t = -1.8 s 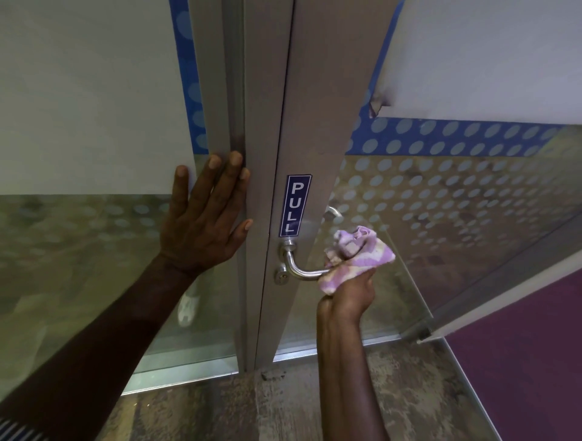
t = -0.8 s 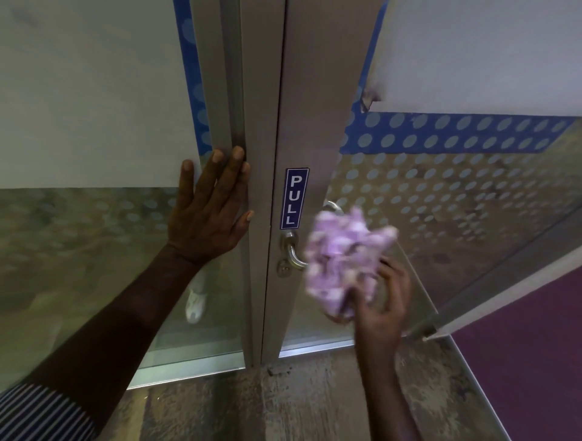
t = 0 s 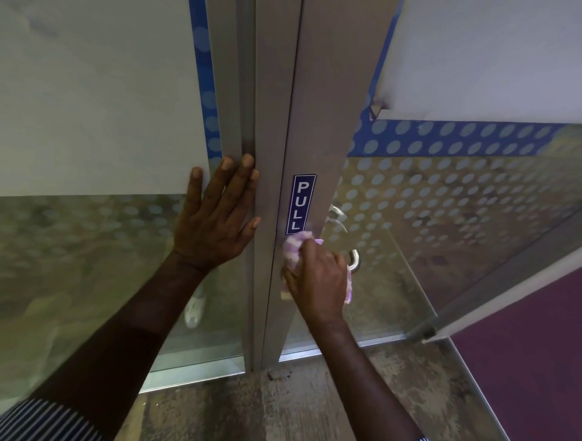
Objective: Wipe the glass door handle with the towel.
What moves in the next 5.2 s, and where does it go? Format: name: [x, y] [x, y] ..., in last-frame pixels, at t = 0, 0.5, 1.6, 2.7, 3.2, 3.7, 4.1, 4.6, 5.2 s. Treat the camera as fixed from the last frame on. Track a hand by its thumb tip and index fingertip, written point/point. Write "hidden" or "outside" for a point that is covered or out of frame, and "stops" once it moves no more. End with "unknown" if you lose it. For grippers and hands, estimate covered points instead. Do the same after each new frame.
pink and yellow striped towel: [309, 259] [347, 260] [336, 255] [329, 262] [333, 262] [358, 262] [319, 275] [310, 295] [426, 271]
left hand: [255, 209]/[246, 166] [254, 208]/[245, 165] [255, 208]/[246, 165] [254, 208]/[245, 166] [254, 208]/[245, 165] [256, 208]/[247, 166] [261, 212]/[248, 165] [259, 228]/[254, 173] [442, 407]/[430, 279]
right hand: [291, 270]/[305, 252] [355, 280]/[343, 255] [311, 276]/[351, 234] [325, 275]/[321, 257] [340, 283]/[322, 259] [358, 264]/[358, 253] [325, 283]/[319, 266] [320, 294]/[312, 281] [452, 242]/[410, 231]

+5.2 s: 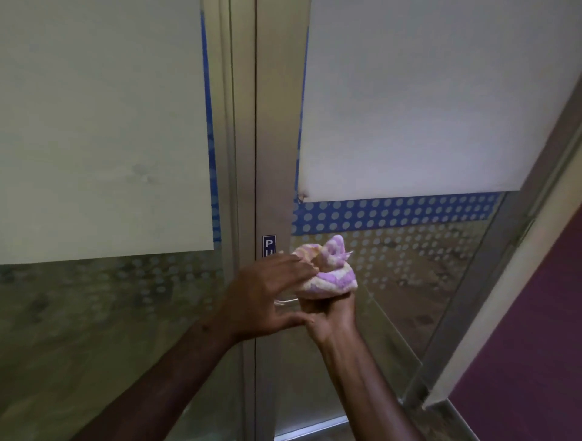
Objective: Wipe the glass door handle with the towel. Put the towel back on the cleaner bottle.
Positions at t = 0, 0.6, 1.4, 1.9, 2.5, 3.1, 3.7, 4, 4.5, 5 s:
pink and yellow striped towel: [324, 270] [313, 262] [302, 239] [291, 235] [289, 241] [309, 260] [242, 237] [140, 214] outside outside
left hand: [317, 313]/[313, 265] [313, 230]/[322, 216] [286, 233]/[283, 225] [268, 219]/[269, 221] [287, 194]/[292, 205] [305, 254]/[287, 169] [217, 228]/[169, 160] [115, 237]/[43, 174] outside unknown
right hand: [332, 254]/[313, 251] [370, 242]/[350, 235] [324, 234]/[333, 219] [300, 242]/[334, 189] [275, 263]/[294, 180] [293, 258]/[299, 179] [255, 250]/[262, 173] [145, 204]/[170, 144] outside outside

